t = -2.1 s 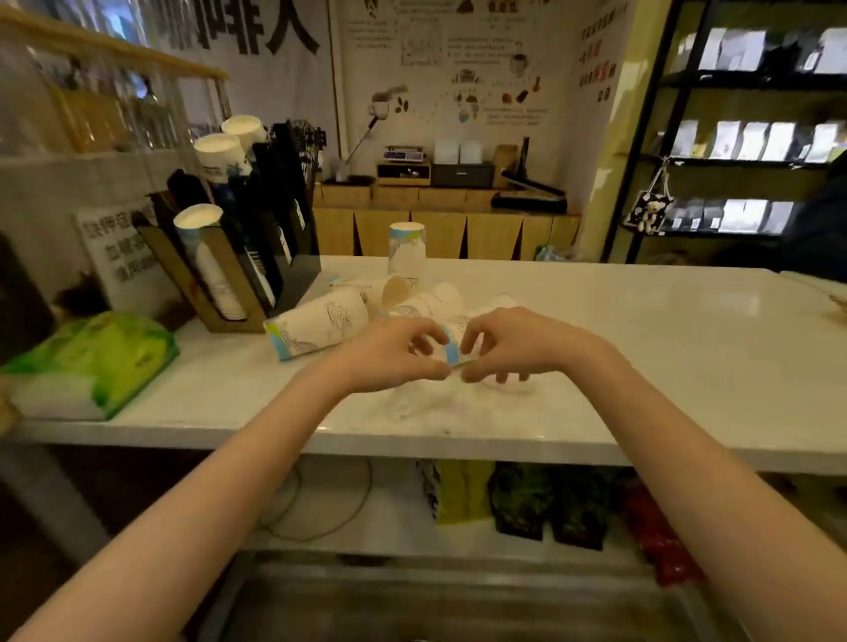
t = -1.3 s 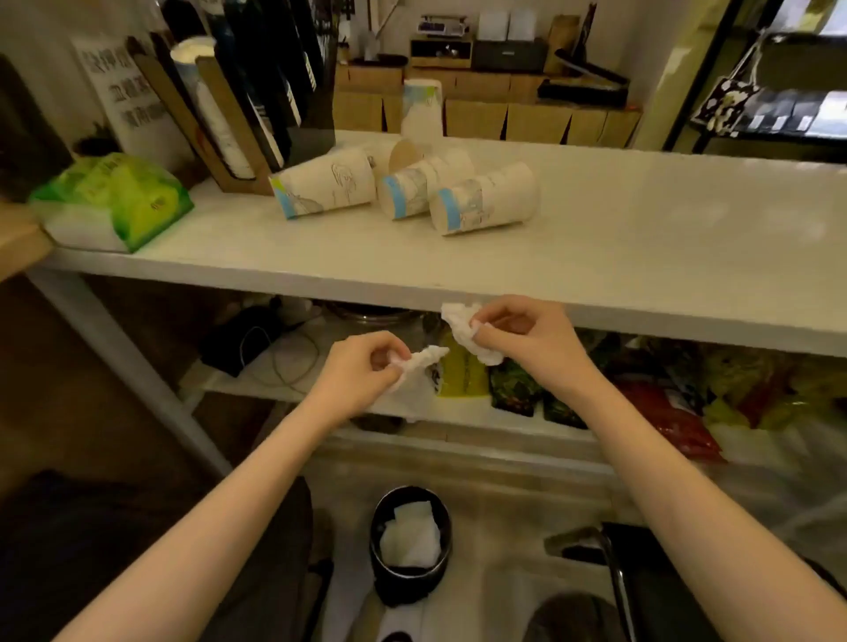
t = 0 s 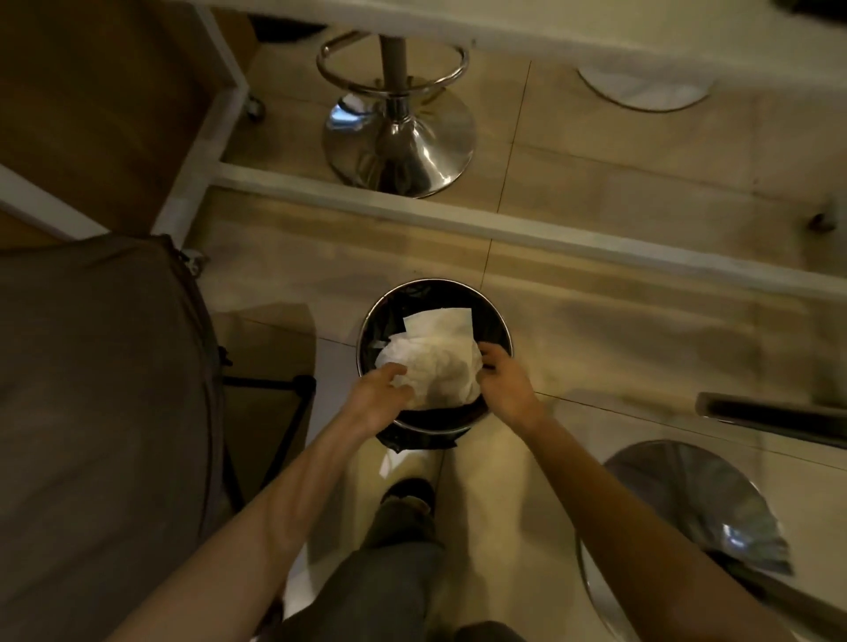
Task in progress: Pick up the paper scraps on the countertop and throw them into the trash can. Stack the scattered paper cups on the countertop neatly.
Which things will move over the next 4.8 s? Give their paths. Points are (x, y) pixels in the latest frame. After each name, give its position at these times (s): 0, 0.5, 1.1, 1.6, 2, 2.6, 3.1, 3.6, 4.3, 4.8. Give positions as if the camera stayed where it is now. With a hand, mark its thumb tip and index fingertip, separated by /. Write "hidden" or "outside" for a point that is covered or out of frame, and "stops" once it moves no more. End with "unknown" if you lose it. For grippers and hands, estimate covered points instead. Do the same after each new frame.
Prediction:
left hand: (413, 390)/(409, 369) (460, 355)/(435, 248) unknown
right hand: (481, 376)/(476, 346) (603, 310)/(575, 207) unknown

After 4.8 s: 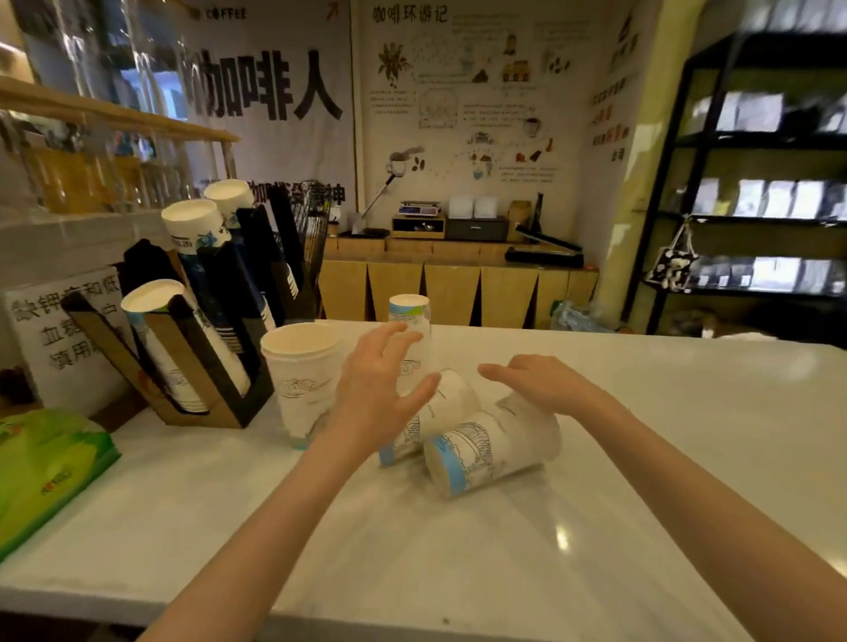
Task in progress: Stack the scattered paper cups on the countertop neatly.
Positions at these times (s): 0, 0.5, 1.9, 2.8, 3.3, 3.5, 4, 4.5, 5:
white paper cup with blue-green base: (304, 384) (304, 384) (304, 384) (307, 401) (314, 382) (319, 324) (371, 221) (414, 263) (422, 323)
white paper cup with blue base: (431, 414) (430, 409) (283, 278) (299, 344) hidden hidden hidden hidden hidden
white paper cup with blue base: (494, 443) (494, 442) (397, 217) (293, 309) (311, 318) hidden hidden hidden hidden
left hand: (439, 368)/(418, 326) (457, 416)/(432, 364) (297, 267)/(231, 203) (328, 361)/(273, 315) (340, 405)/(295, 353) (330, 352)/(289, 303) (362, 201)/(312, 152) (421, 245)/(384, 205) (431, 310)/(398, 270)
right hand: (477, 365)/(503, 377) (505, 384)/(536, 405) (393, 186)/(432, 156) (283, 314)/(304, 270) (304, 358)/(317, 301) (339, 278)/(342, 267) (415, 268)/(416, 257) (425, 326)/(424, 339) (430, 361)/(439, 359)

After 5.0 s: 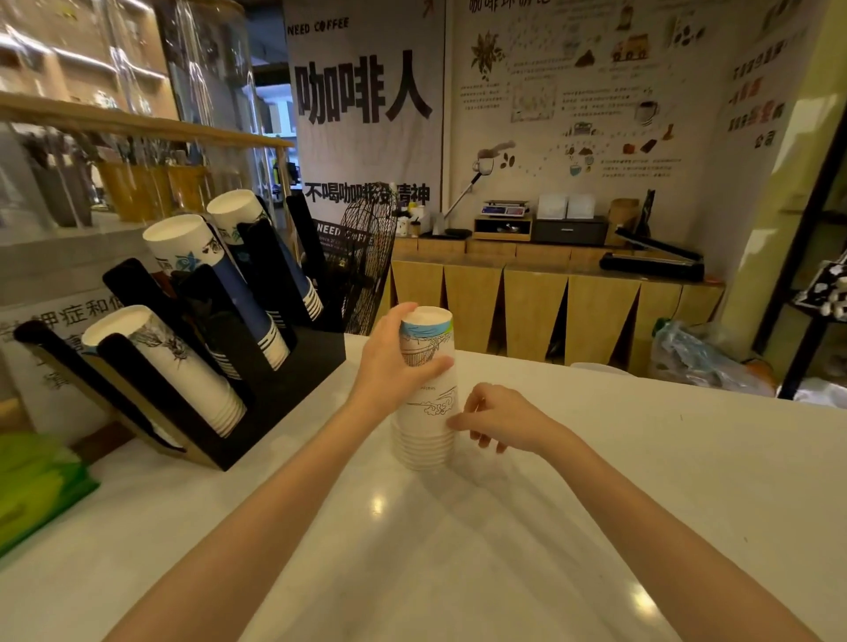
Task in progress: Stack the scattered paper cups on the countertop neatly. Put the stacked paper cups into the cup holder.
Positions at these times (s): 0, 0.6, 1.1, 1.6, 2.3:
white paper cup with blue-green base: (426, 377) (425, 372) (361, 272) (119, 181) (47, 311)
short stack of white paper cups: (425, 455) (426, 444) (289, 338) (31, 261) (86, 391)
left hand: (448, 356)/(414, 300) (448, 458)/(411, 390) (330, 360)/(293, 277) (94, 294)/(55, 179) (90, 344)/(76, 272)
right hand: (444, 420)/(461, 415) (423, 416)/(443, 383) (346, 315)/(347, 301) (134, 244)/(169, 223) (150, 312)/(157, 323)

